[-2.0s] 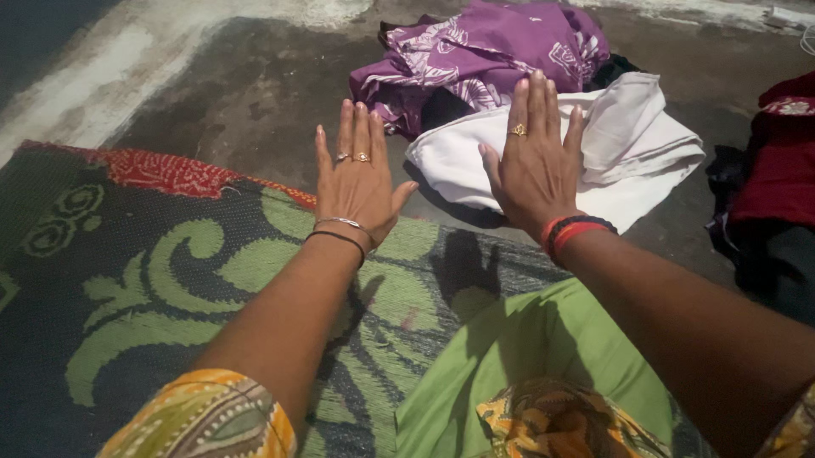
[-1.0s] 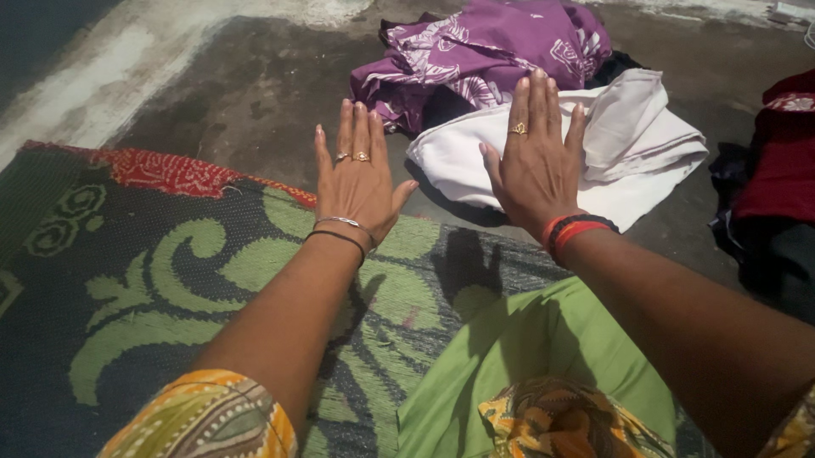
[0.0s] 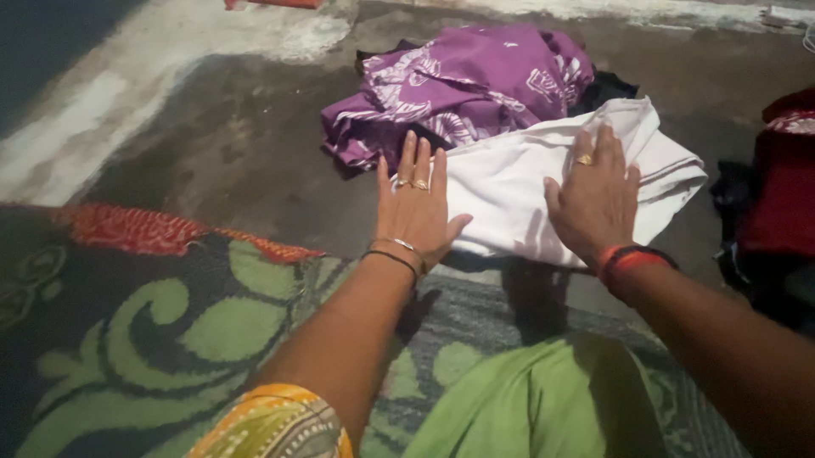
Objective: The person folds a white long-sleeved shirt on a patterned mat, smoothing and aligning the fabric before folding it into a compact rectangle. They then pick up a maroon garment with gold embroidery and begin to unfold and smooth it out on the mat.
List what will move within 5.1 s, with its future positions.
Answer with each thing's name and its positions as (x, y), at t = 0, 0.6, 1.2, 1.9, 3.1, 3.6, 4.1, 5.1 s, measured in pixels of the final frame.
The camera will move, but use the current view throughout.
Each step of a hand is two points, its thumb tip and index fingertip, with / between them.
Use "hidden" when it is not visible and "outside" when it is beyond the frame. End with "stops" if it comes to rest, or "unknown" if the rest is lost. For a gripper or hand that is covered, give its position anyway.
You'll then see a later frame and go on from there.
white trousers: (535, 184) (538, 182) (529, 165) (406, 161) (258, 205) (230, 248) (205, 201) (173, 180)
left hand: (470, 217)/(437, 147) (505, 211)/(482, 153) (504, 210)/(472, 138) (285, 136)/(284, 139) (233, 206)/(240, 196) (156, 216)/(154, 202) (85, 202)/(111, 216) (94, 162)/(129, 172)
right hand: (546, 182)/(587, 131) (561, 168)/(630, 155) (567, 111)/(572, 114) (458, 215)/(492, 141) (331, 145)/(322, 134) (339, 269)/(346, 221) (358, 106)/(357, 99) (358, 93)/(367, 122)

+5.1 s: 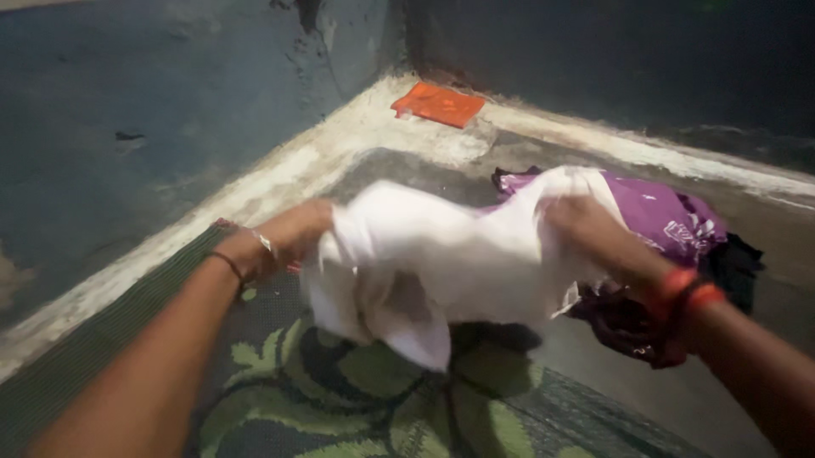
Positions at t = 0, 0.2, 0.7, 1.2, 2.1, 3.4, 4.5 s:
white trousers: (452, 261) (437, 365) (442, 384) (441, 384) (428, 354) (415, 350) (418, 346)
left hand: (347, 221)/(356, 229) (350, 357)/(362, 342) (389, 294)/(402, 263) (381, 313)/(392, 285) (345, 302)/(350, 283) (272, 279)/(253, 253) (358, 255)/(350, 273)
right hand: (548, 208)/(545, 230) (516, 313)/(520, 326) (512, 301)/(513, 282) (506, 327)/(507, 313) (486, 278)/(497, 246) (459, 307)/(466, 288) (472, 342)/(485, 324)

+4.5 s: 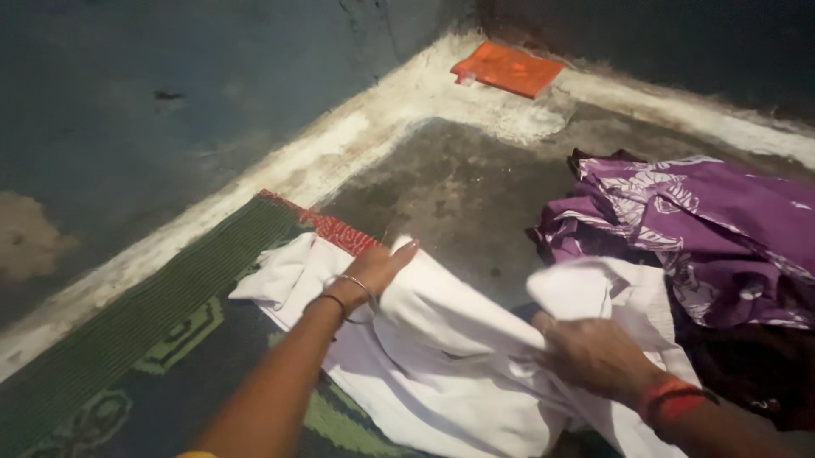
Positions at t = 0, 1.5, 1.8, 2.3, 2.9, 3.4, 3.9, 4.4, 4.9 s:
white trousers: (471, 350) (475, 302) (494, 299) (502, 308) (492, 308) (483, 288) (500, 301) (506, 309) (474, 308)
left hand: (410, 243)/(399, 261) (512, 359)/(498, 335) (505, 400)/(526, 333) (445, 371)/(451, 350) (394, 333)/(388, 331) (393, 317)/(352, 296) (338, 293)/(342, 299) (306, 305)/(280, 305) (284, 331)/(242, 311)
right hand: (535, 355)/(551, 336) (627, 364)/(666, 358) (662, 312)/(675, 298) (504, 391)/(505, 340) (461, 352)/(475, 363) (417, 357)/(418, 349) (432, 331)/(446, 323) (424, 384)/(428, 372) (365, 359)/(387, 331)

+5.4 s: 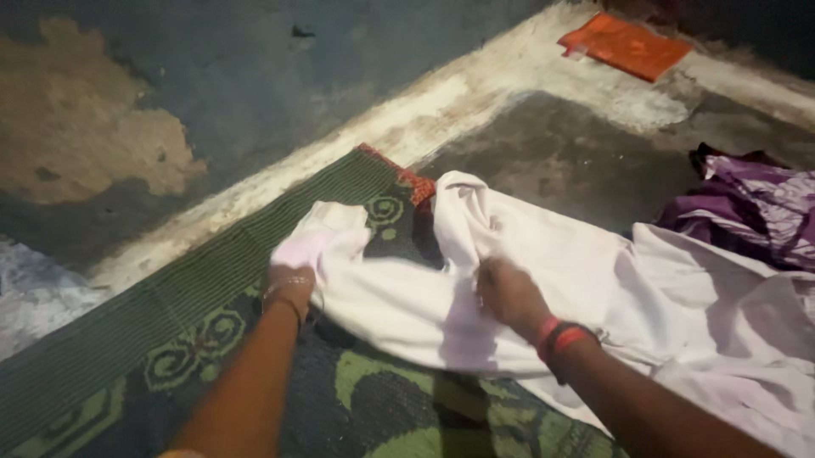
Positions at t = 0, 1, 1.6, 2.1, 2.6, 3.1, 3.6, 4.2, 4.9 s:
white trousers: (567, 299) (561, 274) (540, 305) (542, 311) (553, 282) (550, 284) (565, 283) (582, 291) (600, 299)
left hand: (306, 263)/(299, 269) (345, 126)/(311, 136) (510, 285)/(522, 247) (495, 245)/(487, 226) (508, 199)/(484, 148) (533, 307)/(513, 297) (509, 277)/(508, 275) (549, 396)/(550, 352) (410, 312)/(390, 318)
right hand: (480, 283)/(481, 276) (536, 286)/(549, 274) (687, 320)/(709, 278) (731, 294)/(742, 283) (686, 234)/(748, 195) (729, 374)/(763, 361) outside (616, 381)/(613, 368) (579, 350)/(583, 341)

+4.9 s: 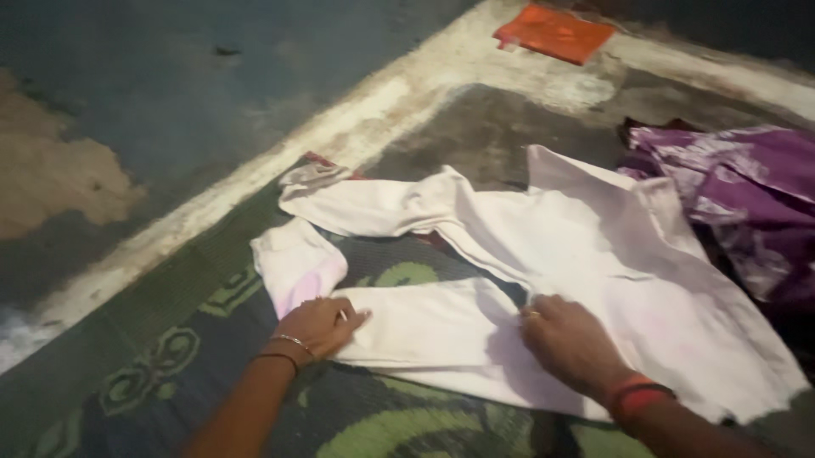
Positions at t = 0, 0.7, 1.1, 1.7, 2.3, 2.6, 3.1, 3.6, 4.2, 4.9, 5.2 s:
white trousers: (541, 280) (516, 269) (481, 275) (468, 275) (451, 271) (464, 274) (481, 280) (471, 303) (463, 320) (468, 315) (457, 331)
left hand: (363, 320)/(346, 328) (282, 267)/(276, 272) (186, 290)/(156, 295) (379, 242)/(385, 225) (347, 246)/(350, 240) (425, 215)/(433, 199) (432, 217)/(440, 200) (413, 246)/(420, 245) (419, 329)/(425, 327) (456, 342)/(455, 327) (422, 316)/(418, 311)
right hand: (527, 332)/(531, 323) (386, 306)/(393, 295) (389, 261)/(392, 236) (467, 263)/(472, 236) (473, 262)/(472, 261) (599, 227)/(603, 178) (629, 233)/(632, 224) (715, 289)/(690, 264) (714, 361)/(758, 361) (728, 317)/(764, 301) (486, 308)/(488, 284)

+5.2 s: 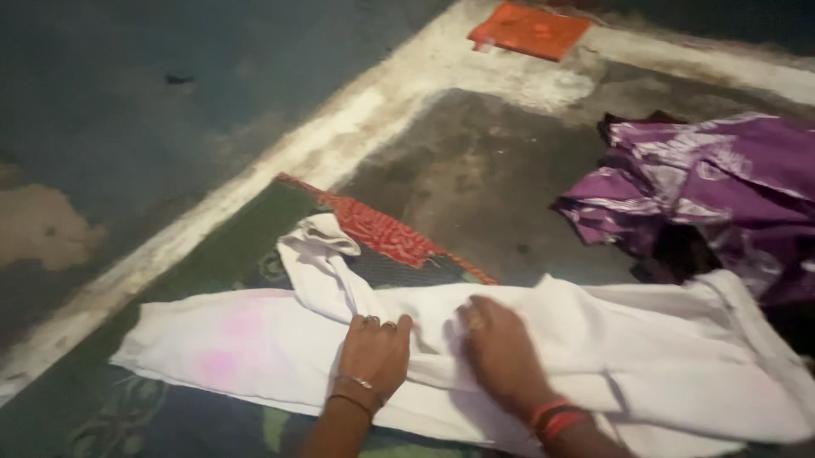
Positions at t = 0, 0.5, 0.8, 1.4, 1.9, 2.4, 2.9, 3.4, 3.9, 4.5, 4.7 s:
white trousers: (439, 356) (473, 333) (467, 328) (440, 340) (422, 341) (422, 324) (425, 347) (428, 338) (452, 346) (436, 346) (438, 355)
left hand: (402, 342)/(398, 337) (352, 280)/(346, 262) (297, 260)/(302, 259) (191, 317)/(182, 310) (140, 367)/(139, 387) (263, 325)/(240, 298) (372, 355)/(358, 301) (565, 402)/(560, 374) (587, 384)/(581, 358) (590, 371)/(585, 354) (588, 355)/(597, 341)
right hand: (468, 329)/(469, 302) (393, 365)/(398, 314) (404, 359)/(399, 335) (398, 394)/(392, 374) (377, 417)/(387, 384) (329, 347)/(324, 304) (425, 420)/(416, 362) (653, 366)/(637, 335) (709, 353)/(697, 336) (724, 341)/(739, 358) (737, 284)/(732, 297)

